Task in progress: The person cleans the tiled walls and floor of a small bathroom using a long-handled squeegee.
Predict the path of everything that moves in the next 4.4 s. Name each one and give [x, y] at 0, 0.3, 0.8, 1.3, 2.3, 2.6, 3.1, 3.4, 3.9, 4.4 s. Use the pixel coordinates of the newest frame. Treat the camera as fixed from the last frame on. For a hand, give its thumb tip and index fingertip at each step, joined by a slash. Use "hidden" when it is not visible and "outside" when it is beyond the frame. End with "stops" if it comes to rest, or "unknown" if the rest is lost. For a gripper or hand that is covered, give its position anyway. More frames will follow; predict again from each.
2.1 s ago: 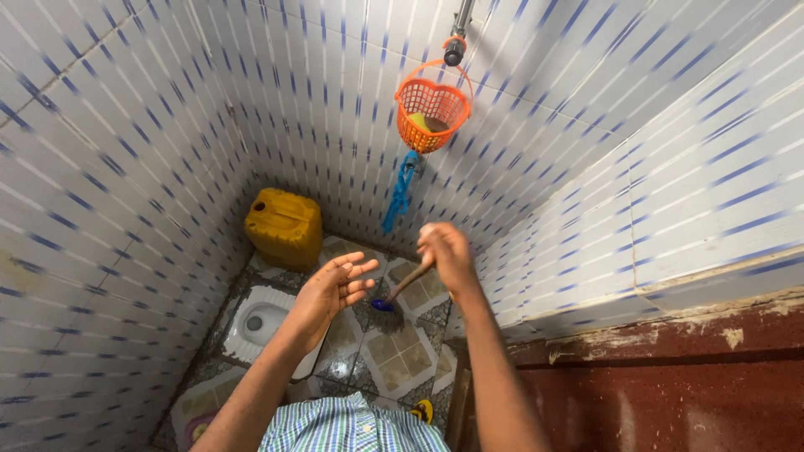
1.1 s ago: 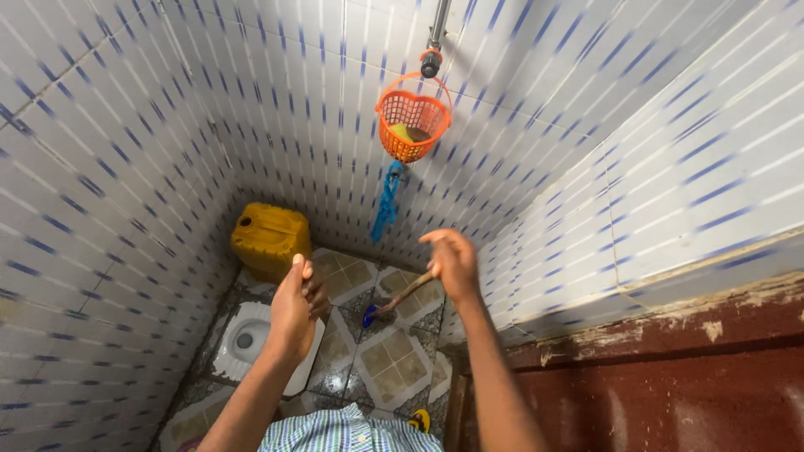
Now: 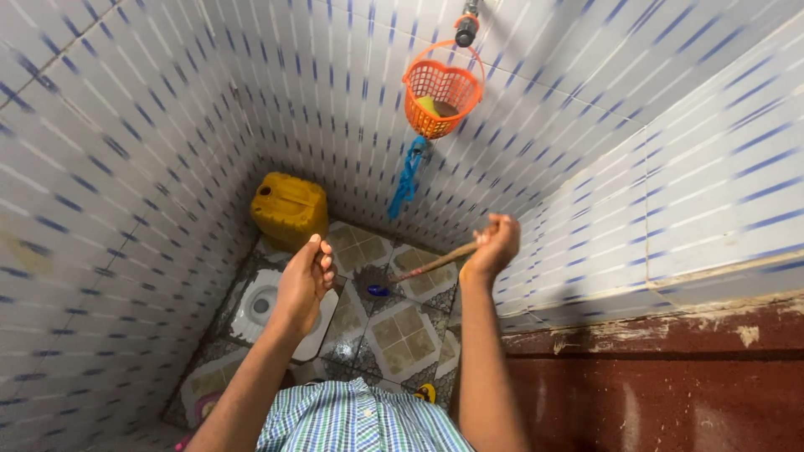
wooden-handled mop with blue head: [421, 270] [391, 272] [416, 275] [469, 296] [471, 297] [485, 291] [489, 297] [468, 289] [465, 284] [460, 275]
left hand: [313, 239]/[324, 255] [325, 237]/[337, 253] [334, 239]/[347, 255] [368, 243]/[377, 258] [388, 243]/[397, 260] [380, 239]/[390, 255] [379, 246]/[391, 262] [383, 245]/[394, 262] [384, 249]/[395, 266] [382, 251]/[392, 268]
right hand: [495, 219]/[487, 219] [418, 220]/[402, 235] [425, 230]/[419, 250] [514, 244]/[501, 249] [504, 271]/[493, 267] [561, 256]/[560, 250] [578, 266]/[570, 256] [514, 258]/[499, 251] [517, 251]/[503, 254] [518, 239]/[494, 242]

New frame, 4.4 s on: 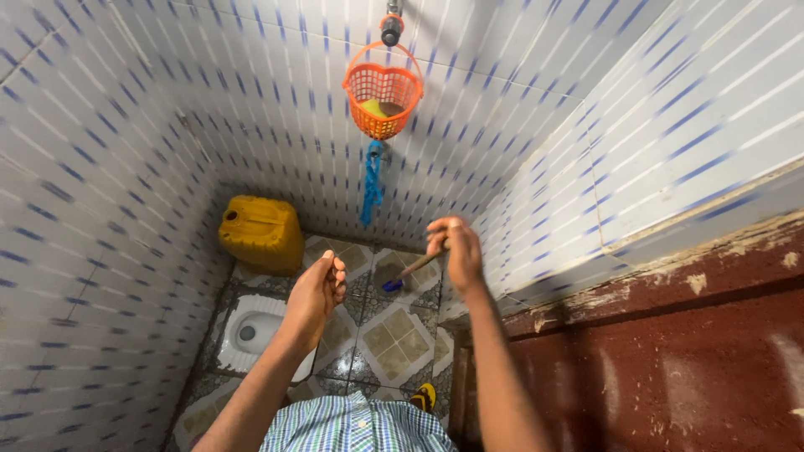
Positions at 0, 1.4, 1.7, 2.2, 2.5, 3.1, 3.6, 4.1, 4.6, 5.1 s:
wooden-handled mop with blue head: [412, 269] [378, 261] [384, 259] [386, 275] [388, 294] [396, 298] [449, 271] [463, 273] [463, 270] [453, 263]
left hand: [326, 257]/[338, 272] [295, 261]/[309, 275] [284, 260]/[299, 273] [302, 258]/[316, 274] [308, 259]/[321, 275] [303, 259]/[316, 274] [315, 260]/[327, 274] [323, 263]/[334, 276] [332, 251]/[344, 266] [340, 238]/[362, 232]
right hand: [462, 224]/[440, 231] [414, 217]/[412, 231] [438, 209]/[426, 221] [434, 228]/[423, 250] [437, 231]/[424, 252] [445, 235]/[437, 258] [532, 207]/[514, 234] [525, 237]/[510, 249] [522, 235]/[510, 249] [499, 225]/[497, 236]

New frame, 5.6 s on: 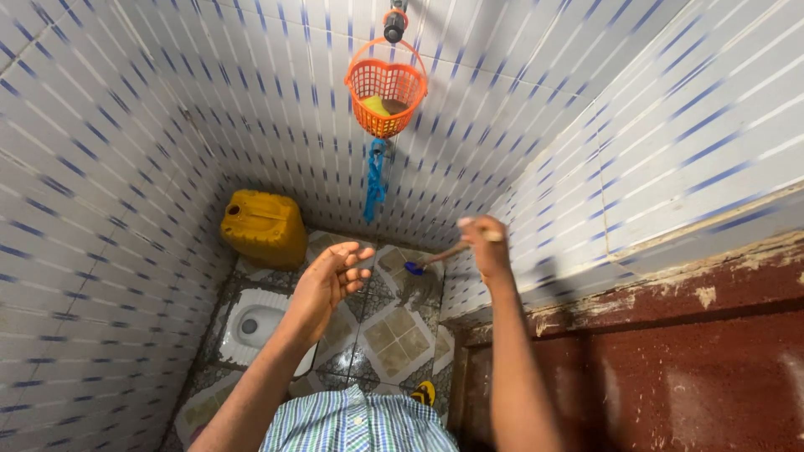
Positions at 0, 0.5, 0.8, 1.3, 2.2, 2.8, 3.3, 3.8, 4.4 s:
wooden-handled mop with blue head: [438, 257] [425, 256] [445, 259] [415, 254] [341, 291] [422, 289] [443, 290] [436, 293] [413, 287]
left hand: [339, 252]/[359, 247] [334, 256]/[350, 250] [325, 258]/[340, 251] [320, 261]/[337, 254] [304, 260]/[316, 251] [335, 264]/[346, 256] [349, 261]/[361, 253] [350, 262]/[364, 255] [342, 263]/[356, 255]
right hand: [470, 224]/[472, 234] [442, 234]/[449, 245] [527, 233]/[511, 241] [473, 224]/[468, 239] [338, 242]/[342, 264] [446, 242]/[451, 268] [501, 251]/[496, 265] [487, 253]/[489, 241] [436, 251]/[424, 246]

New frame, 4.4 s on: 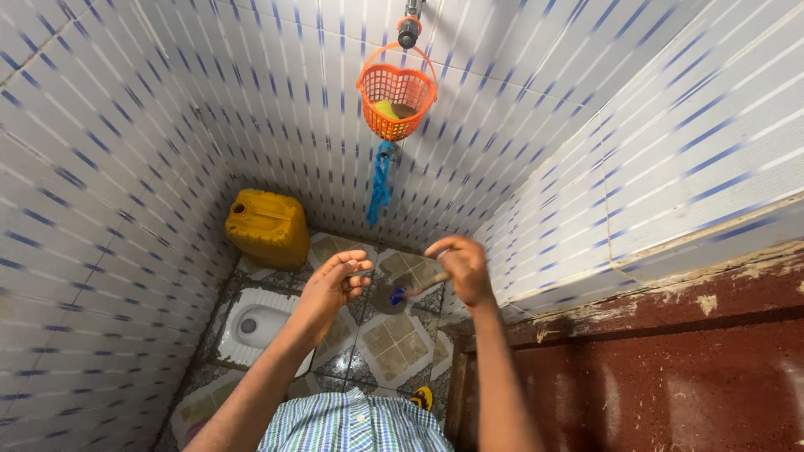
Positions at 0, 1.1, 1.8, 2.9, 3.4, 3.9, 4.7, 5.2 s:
wooden-handled mop with blue head: [420, 288] [408, 276] [399, 271] [360, 279] [384, 295] [454, 298] [443, 296] [430, 291]
left hand: [351, 263]/[364, 256] [344, 262]/[357, 255] [334, 260]/[347, 251] [299, 269]/[312, 260] [340, 262]/[351, 254] [354, 272]/[366, 263] [341, 266]/[352, 256] [337, 266]/[352, 257]
right hand: [444, 253]/[431, 248] [465, 230]/[439, 232] [458, 213]/[443, 222] [385, 230]/[378, 234] [394, 261]/[392, 276] [517, 249]/[510, 252] [506, 254]/[497, 263] [489, 249]/[474, 259]

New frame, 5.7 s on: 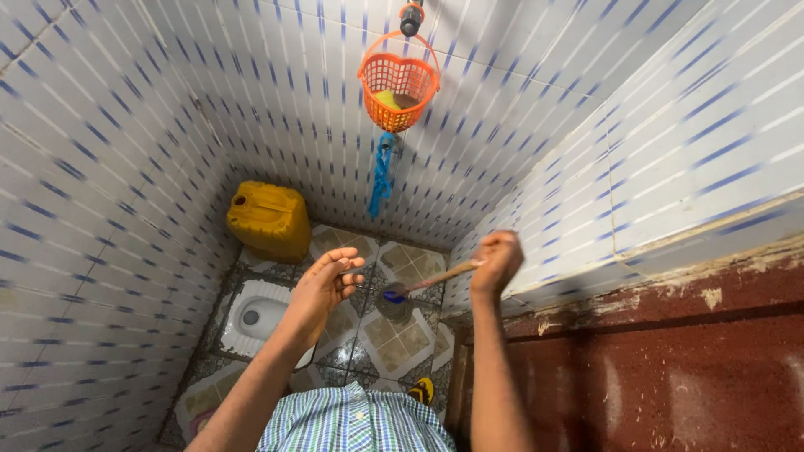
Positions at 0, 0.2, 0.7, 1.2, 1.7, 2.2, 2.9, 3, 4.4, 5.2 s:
wooden-handled mop with blue head: [432, 280] [428, 274] [422, 272] [411, 272] [393, 275] [391, 272] [375, 273] [361, 275] [425, 293] [437, 288]
left hand: [342, 261]/[355, 252] [344, 258]/[357, 251] [345, 258]/[358, 251] [340, 256]/[353, 249] [331, 255]/[344, 247] [330, 259]/[344, 251] [320, 263]/[335, 254] [322, 263]/[335, 255] [370, 271]/[383, 266] [367, 270]/[378, 263]
right hand: [500, 233]/[485, 244] [500, 230]/[481, 236] [491, 223]/[480, 233] [459, 214]/[453, 227] [431, 225]/[418, 223] [434, 220]/[422, 214] [419, 230]/[405, 230] [398, 233]/[383, 241] [455, 265]/[456, 274] [510, 240]/[499, 255]

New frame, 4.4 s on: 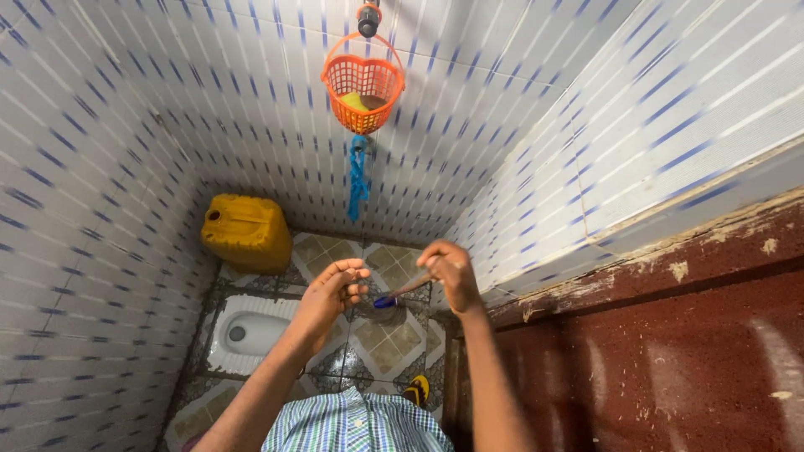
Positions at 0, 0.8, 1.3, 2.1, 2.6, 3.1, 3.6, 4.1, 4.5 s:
wooden-handled mop with blue head: [406, 289] [418, 283] [419, 281] [388, 281] [388, 262] [377, 284] [369, 284] [389, 262] [374, 269]
left hand: [349, 271]/[362, 265] [346, 270]/[357, 262] [354, 258]/[356, 285] [349, 274]/[362, 261] [413, 275]/[416, 236] [390, 222]/[404, 220] [381, 203]/[401, 193] [409, 267]/[402, 227] [260, 269]/[279, 248]
right hand: [434, 260]/[435, 268] [486, 231]/[476, 246] [481, 233]/[469, 226] [400, 238]/[387, 233] [390, 236]/[384, 225] [491, 275]/[478, 270] [463, 269]/[454, 263] [403, 236]/[390, 234] [422, 225]/[416, 215]

